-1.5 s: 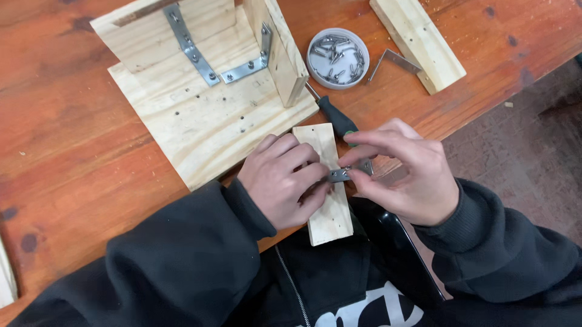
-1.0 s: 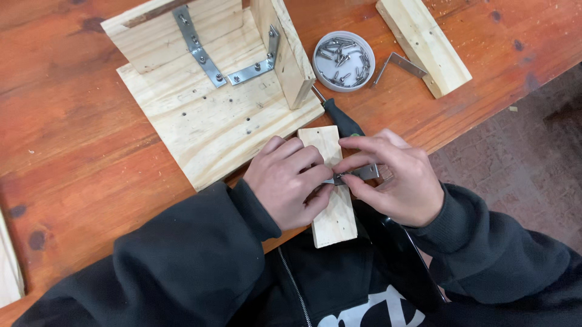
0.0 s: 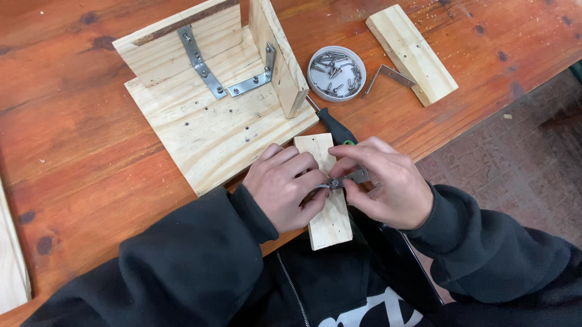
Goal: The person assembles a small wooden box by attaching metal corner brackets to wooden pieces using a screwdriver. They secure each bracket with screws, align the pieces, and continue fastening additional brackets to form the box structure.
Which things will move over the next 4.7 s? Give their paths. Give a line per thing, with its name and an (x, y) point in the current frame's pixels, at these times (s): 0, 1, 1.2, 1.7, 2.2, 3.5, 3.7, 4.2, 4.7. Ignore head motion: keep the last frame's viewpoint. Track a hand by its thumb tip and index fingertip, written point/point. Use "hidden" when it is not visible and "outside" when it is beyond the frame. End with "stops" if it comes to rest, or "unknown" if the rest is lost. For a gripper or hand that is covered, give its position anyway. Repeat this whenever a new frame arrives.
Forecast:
black and green screwdriver: (333, 124) (333, 124) (333, 124) (332, 122) (465, 76) (508, 116) (511, 120) (481, 111) (506, 90)
left hand: (327, 184)/(317, 184) (327, 185)/(322, 183) (327, 184)/(321, 182) (328, 181)/(324, 182) (328, 182)/(332, 175) (336, 184)/(338, 172) (336, 183)/(338, 172) (335, 183)/(338, 171) (333, 182)/(333, 177)
right hand: (345, 178)/(331, 151) (337, 180)/(328, 155) (339, 178)/(338, 148) (338, 138)/(343, 114) (473, 94)/(544, 53) (523, 123)/(578, 65) (519, 132)/outside (484, 126)/(527, 57) (442, 94)/(575, 19)

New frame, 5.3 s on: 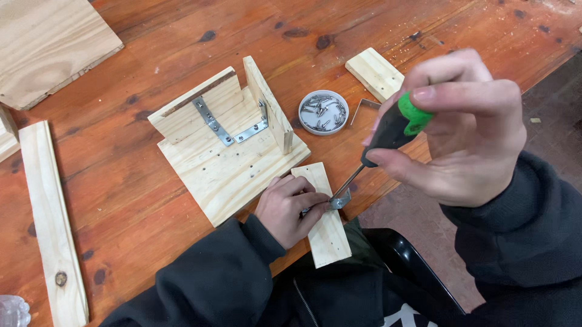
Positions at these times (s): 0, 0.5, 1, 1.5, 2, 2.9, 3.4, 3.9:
black and green screwdriver: (385, 138) (379, 156) (364, 162) (330, 172) (341, 137) (368, 146) (378, 165) (368, 168)
right hand: (371, 156)/(427, 97) (379, 167)/(400, 117) (365, 172)/(374, 115) (327, 180)/(326, 125) (340, 143)/(341, 79) (337, 170)/(376, 119) (340, 192)/(392, 146) (344, 197)/(381, 151)

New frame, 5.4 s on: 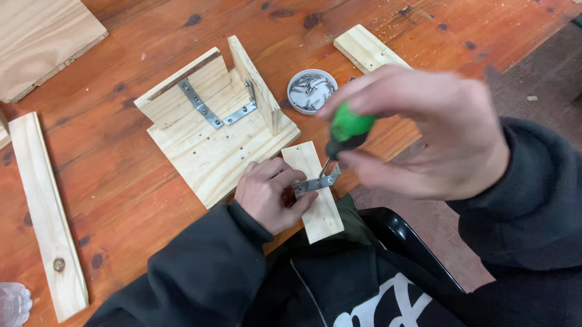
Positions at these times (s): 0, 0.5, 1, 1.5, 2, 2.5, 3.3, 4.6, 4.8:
black and green screwdriver: (346, 132) (378, 121) (334, 141) (303, 126) stops
small metal screw: hidden hidden hidden hidden (307, 161) (305, 186) (305, 184) hidden hidden
left hand: (314, 192)/(305, 183) (318, 197)/(297, 180) (321, 193)/(300, 177) (325, 203)/(296, 183) (301, 187)/(298, 184) (297, 184)/(297, 182) stops
right hand: (341, 150)/(359, 100) (374, 135)/(425, 123) (336, 142)/(349, 121) (306, 95)/(310, 86) (314, 159)/(307, 158) (313, 178)/(312, 185) (310, 182)/(310, 182) (307, 175)/(312, 181) (309, 174)/(311, 181)

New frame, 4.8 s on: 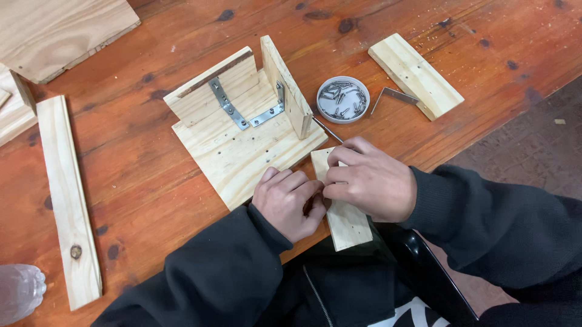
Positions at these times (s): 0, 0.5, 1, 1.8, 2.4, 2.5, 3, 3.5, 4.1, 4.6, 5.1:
black and green screwdriver: (331, 133) (331, 133) (331, 133) (331, 133) (331, 133) (331, 133) (331, 133) (331, 133) (331, 133) (368, 153) (465, 97)
left hand: (317, 195)/(321, 188) (317, 194)/(320, 189) (317, 194)/(321, 189) (316, 193)/(320, 188) (316, 194)/(320, 188) (316, 194)/(320, 188) (316, 194)/(320, 189) (316, 195)/(320, 189) (320, 192)/(322, 189) (332, 191)/(330, 188) (330, 192)/(330, 189)
right hand: (334, 186)/(336, 194) (329, 183)/(338, 187) (330, 187)/(342, 187) (329, 187)/(337, 192) (328, 184)/(337, 188) (329, 183)/(336, 188) (325, 186)/(336, 186) (326, 180)/(336, 188) (340, 168)/(359, 156) (372, 166)/(377, 154) (468, 107)/(542, 55)

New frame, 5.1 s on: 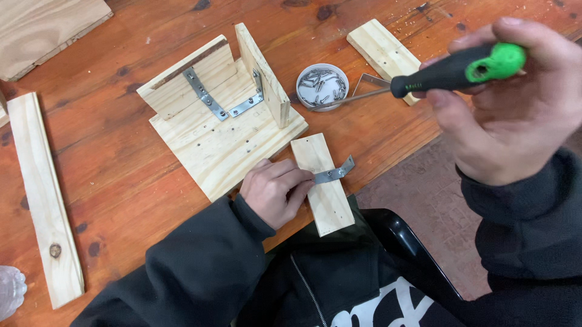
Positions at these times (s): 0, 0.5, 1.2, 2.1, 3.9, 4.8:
black and green screwdriver: (432, 77) (407, 132) (374, 124) (326, 123) hidden (338, 122)
right hand: (434, 87)/(498, 31) (395, 144)/(452, 77) (337, 156)/(403, 83) (324, 141)/(327, 86) unknown

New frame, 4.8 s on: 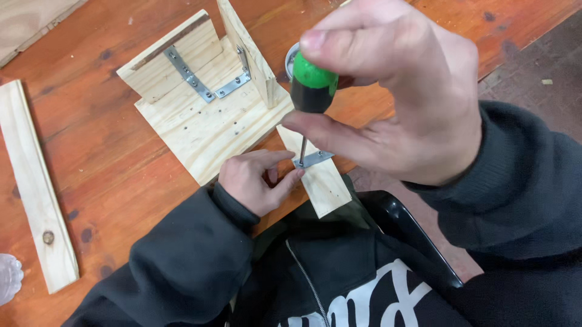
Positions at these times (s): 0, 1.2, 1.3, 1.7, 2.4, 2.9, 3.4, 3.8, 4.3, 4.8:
black and green screwdriver: (311, 93) (401, 79) (378, 89) (332, 105) (261, 76) stops
short wooden plank: (315, 168) (309, 165) (310, 160) (296, 145) (307, 141) (331, 104) (325, 138) (304, 150) (281, 128) (267, 120)
metal corner bracket: (317, 157) (319, 152) (319, 148) (302, 133) (269, 123) (311, 109) (305, 137) (281, 159) (258, 144) (243, 133)
partly assembled wooden box: (214, 93) (214, 93) (214, 93) (214, 93) (214, 93) (214, 93) (213, 96) (215, 135) stops
small metal screw: (301, 163) (298, 171) hidden hidden hidden (325, 130) hidden hidden hidden hidden
left hand: (299, 171)/(293, 157) (306, 174)/(303, 169) (305, 171)/(302, 165) (292, 155)/(292, 152) (276, 151)/(281, 147) (231, 135)/(230, 124) (218, 146)/(215, 117) (265, 181)/(236, 147) (232, 161)/(221, 133) (237, 155)/(233, 145)
right hand: (283, 117)/(316, 50) (413, 91)/(455, 72) (382, 105)/(420, 89) (335, 114)/(347, 106) (282, 167)/(294, 135) (333, 118)/(329, 112) (329, 130)/(350, 83) (304, 135)/(298, 77) (268, 116)/(267, 68) (256, 125)/(253, 107)

